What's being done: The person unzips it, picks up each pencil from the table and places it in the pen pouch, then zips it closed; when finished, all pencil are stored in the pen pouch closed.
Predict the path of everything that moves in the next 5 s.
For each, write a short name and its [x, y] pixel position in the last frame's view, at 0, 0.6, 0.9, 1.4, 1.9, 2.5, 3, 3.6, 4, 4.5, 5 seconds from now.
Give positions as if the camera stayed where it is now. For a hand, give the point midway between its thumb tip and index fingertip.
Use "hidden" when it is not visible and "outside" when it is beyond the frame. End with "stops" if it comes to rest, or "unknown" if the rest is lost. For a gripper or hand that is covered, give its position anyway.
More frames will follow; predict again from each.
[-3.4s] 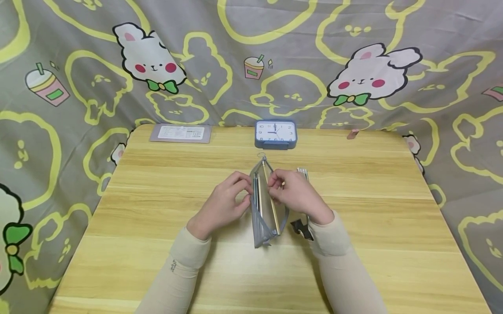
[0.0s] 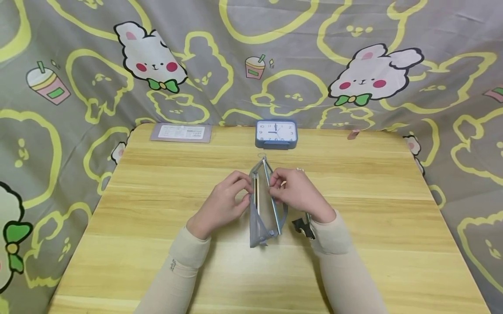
blue striped pencil: [272, 198] [267, 202] [273, 198] [272, 200] [265, 210] hidden hidden hidden hidden hidden hidden
blue striped pencil: hidden hidden hidden hidden hidden hidden hidden [310, 199] [307, 199] [305, 196] [309, 177]
right hand: [273, 190] [268, 194] [272, 190] [272, 190] [265, 194] [288, 189] [290, 182] [313, 186] [312, 192] [310, 195] [313, 175]

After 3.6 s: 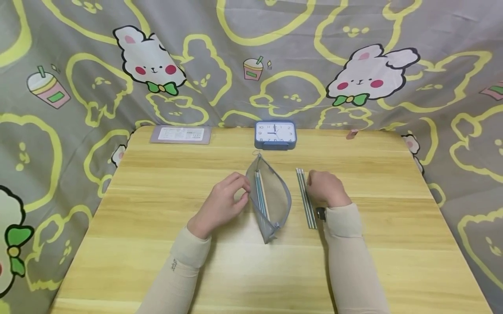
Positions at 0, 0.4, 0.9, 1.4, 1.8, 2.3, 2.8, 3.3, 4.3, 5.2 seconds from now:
blue striped pencil: [310, 199] [307, 199] [304, 196] [308, 177] [292, 185] [269, 194] [271, 196] [270, 198] hidden hidden
right hand: [312, 186] [311, 192] [309, 195] [312, 175] [292, 180] [267, 187] [269, 189] [267, 189] [285, 177] [301, 190]

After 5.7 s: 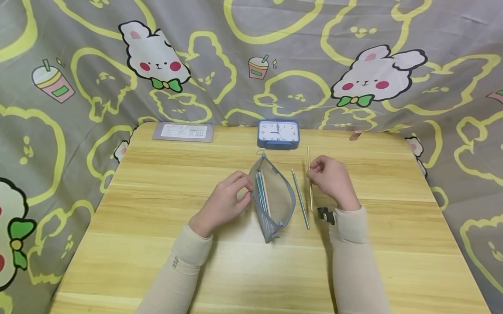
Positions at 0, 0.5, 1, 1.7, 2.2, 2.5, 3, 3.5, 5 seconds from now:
yellow pencil: [310, 179] [295, 184] [277, 193] [275, 194] [270, 202] [270, 203] [272, 201] [266, 194] hidden
blue striped pencil: [300, 199] [300, 199] [300, 199] [300, 199] [300, 199] [300, 199] [300, 199] [300, 199] [278, 194]
right hand: [312, 173] [296, 176] [275, 183] [273, 185] [279, 189] [274, 204] [272, 202] [275, 203] [284, 196]

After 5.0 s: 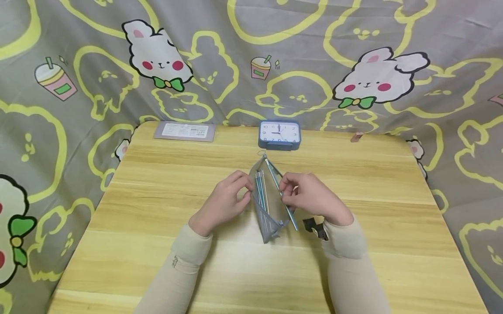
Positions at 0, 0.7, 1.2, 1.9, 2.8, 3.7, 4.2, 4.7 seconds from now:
gray mesh pen pouch: [270, 200] [270, 201] [271, 201] [270, 200] [277, 202] [289, 204] [303, 204] [301, 202]
left hand: [251, 192] [251, 193] [250, 192] [249, 193] [252, 202] [259, 193] [324, 184] [326, 191]
right hand: [285, 197] [276, 195] [275, 189] [269, 157] [317, 179] [334, 195] stops

